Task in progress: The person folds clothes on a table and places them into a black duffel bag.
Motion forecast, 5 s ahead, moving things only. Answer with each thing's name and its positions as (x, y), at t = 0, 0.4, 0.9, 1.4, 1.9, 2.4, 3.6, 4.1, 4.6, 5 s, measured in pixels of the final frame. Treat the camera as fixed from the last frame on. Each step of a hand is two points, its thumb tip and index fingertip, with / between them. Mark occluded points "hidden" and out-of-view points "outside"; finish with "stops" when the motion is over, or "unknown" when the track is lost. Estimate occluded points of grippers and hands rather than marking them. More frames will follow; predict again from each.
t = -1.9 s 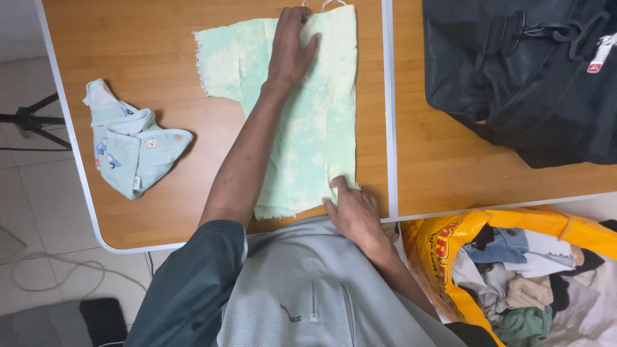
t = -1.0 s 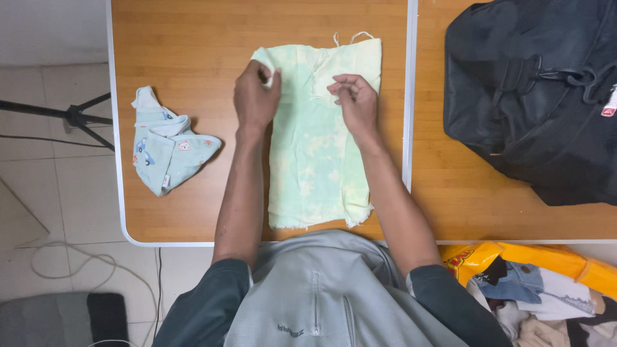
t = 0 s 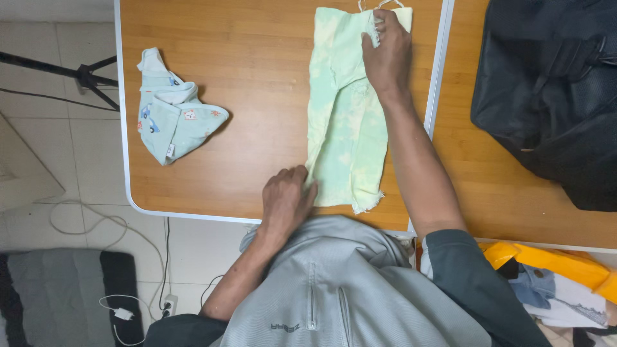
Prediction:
light green tie-dye shirt: (352, 108) (352, 108) (364, 109) (359, 122) (367, 70) (364, 66) (365, 65) (363, 70) (361, 70) (359, 74)
left hand: (315, 183)/(304, 178) (339, 219)/(331, 207) (308, 202)/(319, 196) (318, 186)/(322, 183) (336, 36)/(332, 29) (326, 33)/(315, 7) (321, 119)/(329, 92) (324, 112)/(324, 103) (352, 88)/(351, 59) (359, 77)/(355, 35)
right hand: (364, 35)/(376, 15) (366, 40)/(379, 14) (392, 184)/(378, 177) (391, 190)/(387, 180) (413, 51)/(412, 49) (409, 39)/(425, 33) (398, 123)/(401, 112) (410, 107)/(398, 95) (386, 80)/(384, 60) (365, 67)/(374, 38)

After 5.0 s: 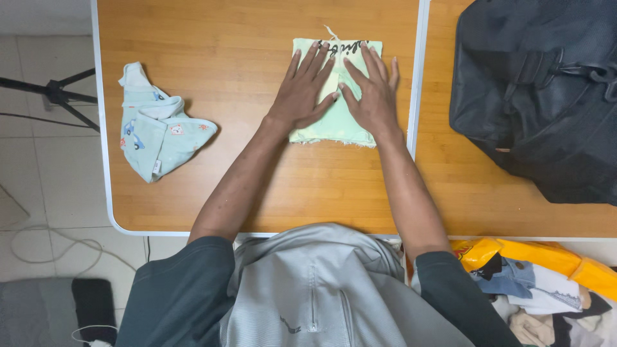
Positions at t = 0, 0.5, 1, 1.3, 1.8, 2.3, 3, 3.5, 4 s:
light green tie-dye shirt: (335, 93) (337, 88) (336, 88) (337, 89) (334, 89) (343, 117) (354, 116) (355, 127) (352, 125)
left hand: (335, 95)/(330, 56) (333, 92)/(329, 68) (332, 80)/(331, 74) (333, 81)/(331, 74) (311, 56)/(316, 41) (312, 147)/(302, 130) (305, 125)/(293, 115) (316, 169)/(305, 156) (350, 140)/(341, 126)
right hand: (341, 85)/(348, 58) (349, 114)/(344, 111) (338, 87)/(345, 63) (341, 86)/(347, 59) (331, 132)/(331, 119) (360, 84)/(360, 81) (352, 132)/(359, 124) (359, 135)/(361, 132) (351, 116)/(351, 111)

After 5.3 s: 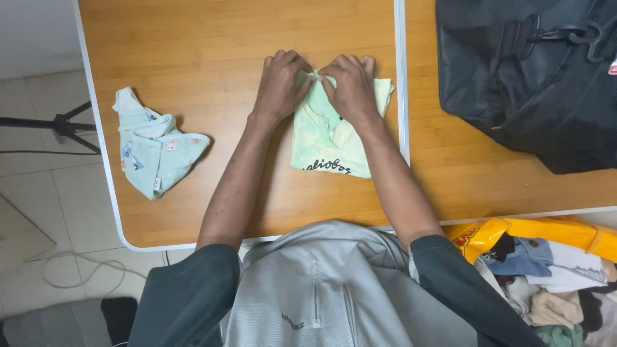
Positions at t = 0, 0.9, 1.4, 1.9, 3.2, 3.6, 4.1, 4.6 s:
light green tie-dye shirt: (339, 123) (339, 121) (340, 123) (347, 129) (346, 147) (339, 158) (298, 173) (275, 183)
left hand: (310, 81)/(309, 71) (304, 74)/(302, 66) (300, 78)/(295, 68) (316, 150)/(304, 144) (363, 196)/(346, 150) (376, 194)/(369, 155) (333, 209)/(325, 173) (331, 204)/(315, 167)
right hand: (320, 82)/(322, 73) (335, 70)/(328, 65) (364, 86)/(365, 77) (380, 141)/(390, 137) (368, 178)/(373, 149) (429, 154)/(437, 132) (395, 174)/(398, 154) (444, 175)/(452, 151)

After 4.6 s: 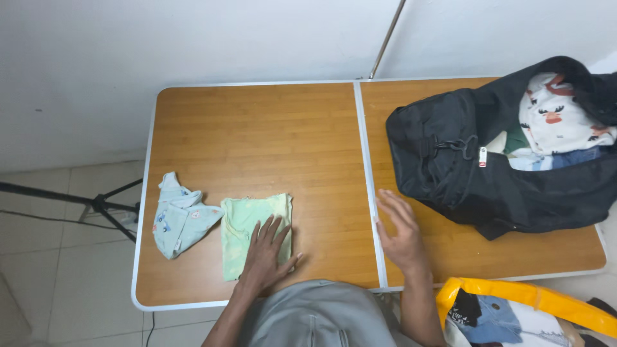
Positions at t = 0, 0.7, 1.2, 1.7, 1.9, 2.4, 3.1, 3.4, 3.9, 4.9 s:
light green tie-dye shirt: (256, 236) (259, 239) (259, 239) (259, 239) (259, 239) (259, 239) (256, 240) (251, 244) (270, 204) (415, 166)
black duffel bag: (516, 152) (527, 152) (508, 155) (452, 185) (429, 192) (427, 192) (427, 192) (427, 192) (427, 192) (419, 195)
left hand: (301, 255)/(289, 223) (434, 213)/(423, 188) (410, 213)/(398, 206) (338, 244)/(333, 235) (313, 255)/(306, 249) (236, 250)/(221, 255) (241, 261)/(220, 250) (232, 263)/(225, 252) (244, 239)/(226, 208) (388, 126)/(386, 116)
right hand: (379, 219)/(379, 199) (456, 170)/(476, 166) (434, 164)/(449, 161) (362, 202)/(379, 191) (339, 217)/(354, 203) (317, 297)/(309, 280) (269, 261)/(267, 258) (266, 252)/(266, 243) (317, 226)/(314, 193) (451, 175)/(450, 155)

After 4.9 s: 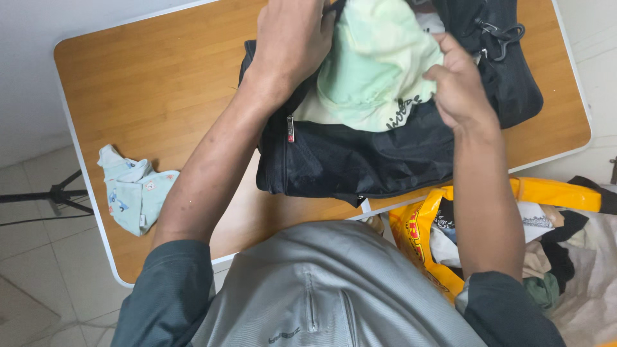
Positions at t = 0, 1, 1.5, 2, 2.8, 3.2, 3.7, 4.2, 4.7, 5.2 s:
light green tie-dye shirt: (378, 66) (382, 82) (381, 76) (385, 68) (379, 57) (382, 25) (375, 52) (372, 45) (381, 37) (374, 49)
black duffel bag: (390, 101) (392, 94) (388, 89) (390, 91) (391, 87) (390, 82) (384, 88) (384, 85) (386, 86) (390, 90)
left hand: (330, 15)/(324, 1) (325, 8)/(321, 3) (318, 2)/(321, 2) (321, 3)/(322, 7) (323, 3)/(322, 5) (327, 2)/(326, 5) (324, 3)/(320, 7) (324, 3)/(321, 5) (331, 9)/(329, 8) (335, 11)/(329, 13)
right hand: (421, 66)/(418, 40) (364, 61)/(343, 24) (360, 45)/(348, 26) (366, 40)/(352, 13) (370, 22)/(372, 3) (329, 73)/(337, 19) (349, 68)/(351, 23) (337, 61)/(352, 3) (357, 86)/(353, 73) (357, 64)/(358, 24)

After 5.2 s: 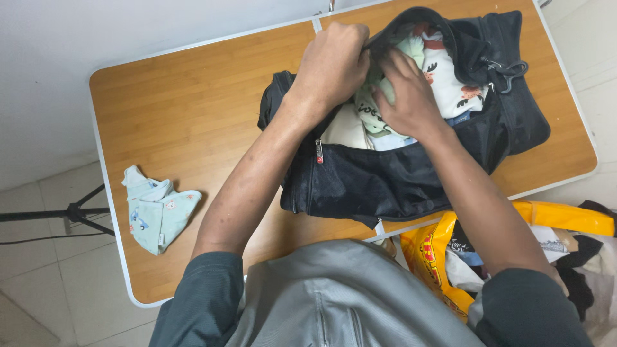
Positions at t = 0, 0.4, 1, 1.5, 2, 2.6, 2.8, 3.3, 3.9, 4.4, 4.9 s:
light green tie-dye shirt: (388, 85) (387, 87) (490, 54) stops
black duffel bag: (405, 119) (406, 121) (398, 121) (407, 137) (443, 119) (506, 101) (502, 92) (360, 131) stops
light blue printed baby garment: (156, 210) (156, 210) (156, 210) (156, 210) (156, 210) (156, 210) (156, 210) (156, 210) (156, 210) (95, 263) (178, 241)
left hand: (357, 52)/(352, 54) (351, 78)/(338, 64) (289, 211)/(274, 174) (324, 237)/(320, 208) (355, 225)/(355, 183) (406, 201)/(416, 162) (404, 198)/(411, 159) (295, 186)/(280, 159) (161, 241)/(148, 238) (183, 219)/(140, 220) (232, 202)/(225, 192)
right hand: (374, 97)/(375, 63) (368, 115)/(373, 74) (449, 216)/(456, 206) (484, 229)/(496, 231) (549, 179)/(555, 181) outside (610, 132)/(613, 124) (294, 160)/(286, 144) (195, 203)/(187, 191) (187, 209)/(186, 201) (215, 155)/(209, 154)

